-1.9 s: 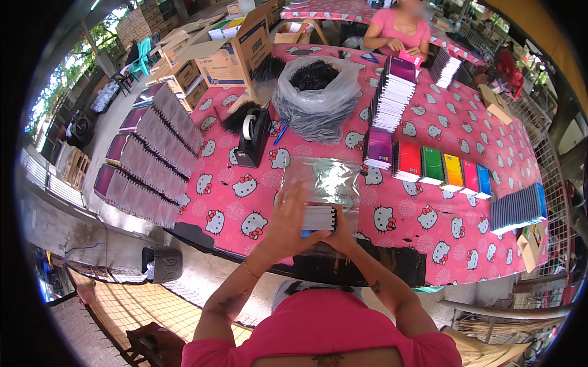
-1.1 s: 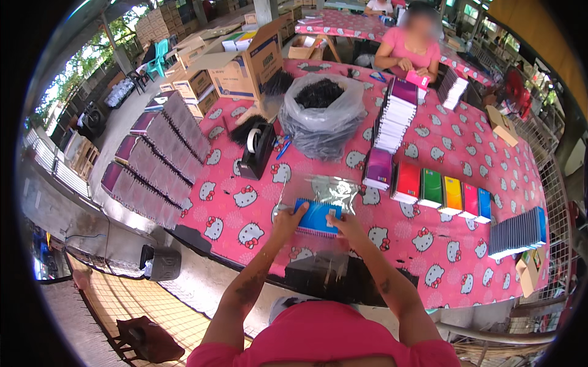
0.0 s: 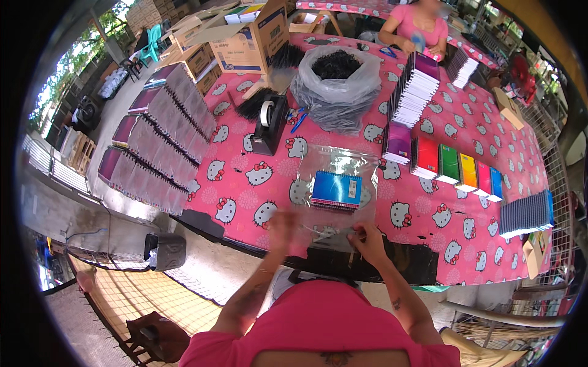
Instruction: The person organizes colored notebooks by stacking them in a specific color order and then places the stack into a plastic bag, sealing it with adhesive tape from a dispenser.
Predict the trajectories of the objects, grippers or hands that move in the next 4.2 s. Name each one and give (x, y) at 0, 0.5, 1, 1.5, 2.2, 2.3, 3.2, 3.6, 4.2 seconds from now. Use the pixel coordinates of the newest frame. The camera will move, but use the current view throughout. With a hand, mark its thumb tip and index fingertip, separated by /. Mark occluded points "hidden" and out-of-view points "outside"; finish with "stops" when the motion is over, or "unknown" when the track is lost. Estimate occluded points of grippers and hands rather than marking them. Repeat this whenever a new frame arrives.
left hand: (289, 214)/(290, 211) (311, 237)/(311, 233) (323, 226)/(319, 222) (320, 232)/(317, 228) (307, 185)/(308, 185) (307, 186)/(308, 185) (345, 161)/(348, 155) (337, 196)/(345, 187) (339, 203)/(343, 191)
right hand: (354, 234)/(355, 227) (348, 239)/(349, 236) (348, 233)/(349, 227) (356, 235)/(355, 231) (325, 251)/(325, 235) (325, 256)/(325, 240) (332, 221)/(334, 200) (328, 220)/(332, 201) (347, 210)/(349, 190)

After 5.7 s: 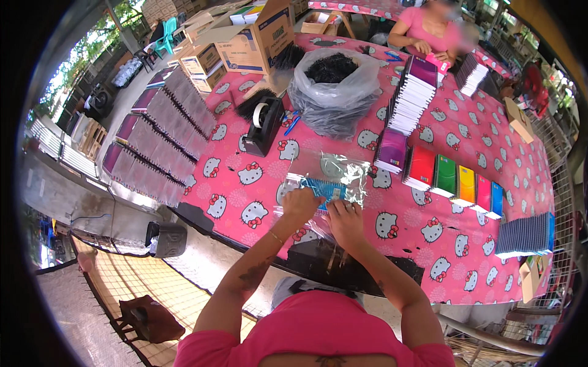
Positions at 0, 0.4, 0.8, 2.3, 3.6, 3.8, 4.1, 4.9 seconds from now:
clear plastic wrapper: (322, 197) (315, 196) (325, 191) (314, 184) (321, 189) stops
left hand: (323, 198)/(308, 201) (308, 246)/(303, 234) (319, 208)/(324, 193) (298, 178)/(304, 170) (314, 186)/(315, 170) (316, 179)/(313, 161) (286, 148)/(279, 142) (305, 160)/(302, 155)
right hand: (325, 217)/(330, 206) (326, 199)/(327, 189) (347, 162)/(342, 173) (320, 190)/(328, 166) (327, 189)/(326, 173) (326, 180)/(326, 161) (328, 182)/(331, 163) (329, 181)/(331, 162)

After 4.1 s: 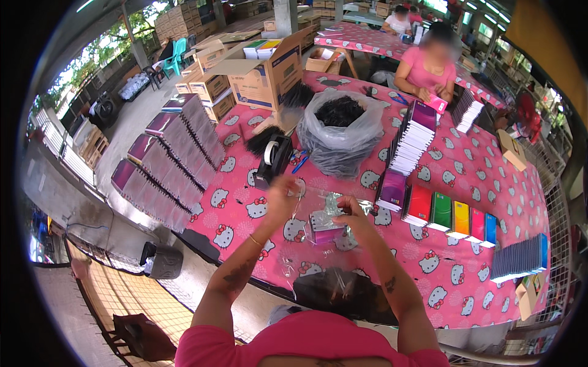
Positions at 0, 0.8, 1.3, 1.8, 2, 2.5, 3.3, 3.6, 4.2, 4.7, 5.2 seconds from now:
stack of colored spiral notebooks: (326, 227) (325, 222) (334, 226) (337, 231) (339, 233) (327, 225) (333, 231) (337, 236) (338, 238) (332, 241) (335, 230)
clear plastic wrapper: (326, 223) (325, 219) (336, 223) (340, 227) (339, 231) (327, 223) (334, 229) (337, 233) (338, 235) (332, 238) (335, 228)
left hand: (294, 187)/(287, 181) (312, 199)/(309, 194) (325, 215)/(325, 199) (315, 246)/(307, 224) (272, 191)/(262, 180) (253, 182)/(254, 183) (313, 232)/(320, 227) (335, 229)/(344, 221) (330, 223)/(334, 209) (327, 243)/(333, 223) (328, 222)/(329, 206)
right hand: (332, 219)/(334, 202) (333, 219)/(335, 202) (347, 233)/(349, 224) (344, 239)/(347, 221) (341, 249)/(349, 226) (327, 250)/(329, 238) (348, 248)/(357, 226) (334, 261)/(332, 242) (337, 239)/(342, 208) (337, 244)/(339, 226) (343, 233)/(348, 218)

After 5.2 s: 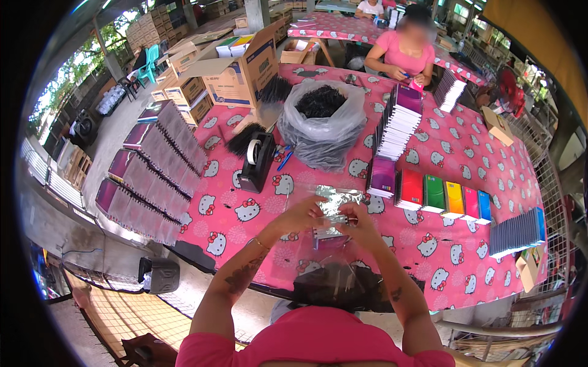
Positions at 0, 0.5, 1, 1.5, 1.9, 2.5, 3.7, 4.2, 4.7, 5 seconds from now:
stack of colored spiral notebooks: (331, 228) (324, 231) (332, 232) (330, 228) (231, 227) (191, 209) (201, 210) stops
clear plastic wrapper: (331, 225) (324, 228) (332, 229) (330, 227) (231, 227) (191, 209) (201, 210) stops
left hand: (321, 217)/(320, 200) (240, 182)/(242, 183) (327, 218)/(321, 213) (325, 241)/(319, 214) (221, 220)/(206, 207) (200, 217)/(189, 203) (437, 227)/(435, 215) (415, 218)/(425, 204) (433, 224)/(436, 212) (448, 201)/(452, 193)
right hand: (337, 227)/(341, 211) (337, 226)/(340, 211) (334, 226)/(340, 208) (348, 223)/(350, 213) (329, 249)/(328, 233) (319, 248)/(323, 227) (468, 223)/(473, 209) (425, 270)/(426, 261) (440, 247)/(443, 238) (452, 215)/(453, 208)

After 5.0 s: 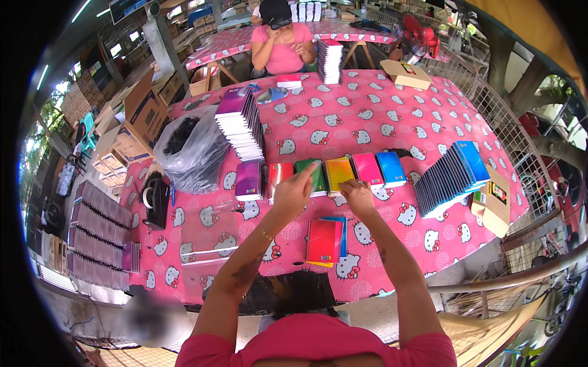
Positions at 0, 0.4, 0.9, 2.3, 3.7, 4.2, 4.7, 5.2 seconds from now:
stack of colored spiral notebooks: (325, 241) (321, 244) (317, 245) (325, 244) (220, 276) (213, 268) (211, 265) (210, 252)
left hand: (311, 183)/(312, 173) (329, 222)/(317, 223) (291, 211)/(283, 221) (241, 185)/(230, 187) (214, 290)/(199, 266) (212, 284)/(193, 256) (215, 286)/(197, 253) (196, 247)/(197, 254)
right hand: (344, 192)/(341, 183) (337, 246)/(333, 237) (339, 230)/(335, 221) (382, 188)/(380, 172) (218, 278)/(224, 248) (203, 285)/(209, 251) (211, 278)/(214, 252) (215, 248)/(225, 252)

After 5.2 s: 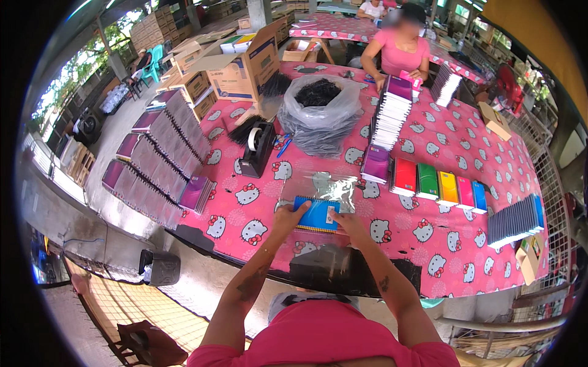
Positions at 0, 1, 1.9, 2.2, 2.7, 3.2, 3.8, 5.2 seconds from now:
clear plastic wrapper: (318, 211) (316, 211) (316, 210) (314, 212) (315, 217) (314, 217) (310, 220) (326, 212)
left hand: (308, 204)/(296, 212) (284, 225)/(285, 223) (329, 192)/(317, 208) (316, 193)/(316, 188) (308, 217)/(315, 208) (309, 226)/(313, 215) (245, 161)/(242, 161) (309, 224)/(311, 209)
right hand: (331, 212)/(331, 220) (339, 237)/(342, 232) (298, 243)/(303, 226) (299, 245)/(301, 227) (298, 245)/(301, 228) (308, 239)/(315, 217) (321, 240)/(321, 220) (333, 178)/(328, 191)

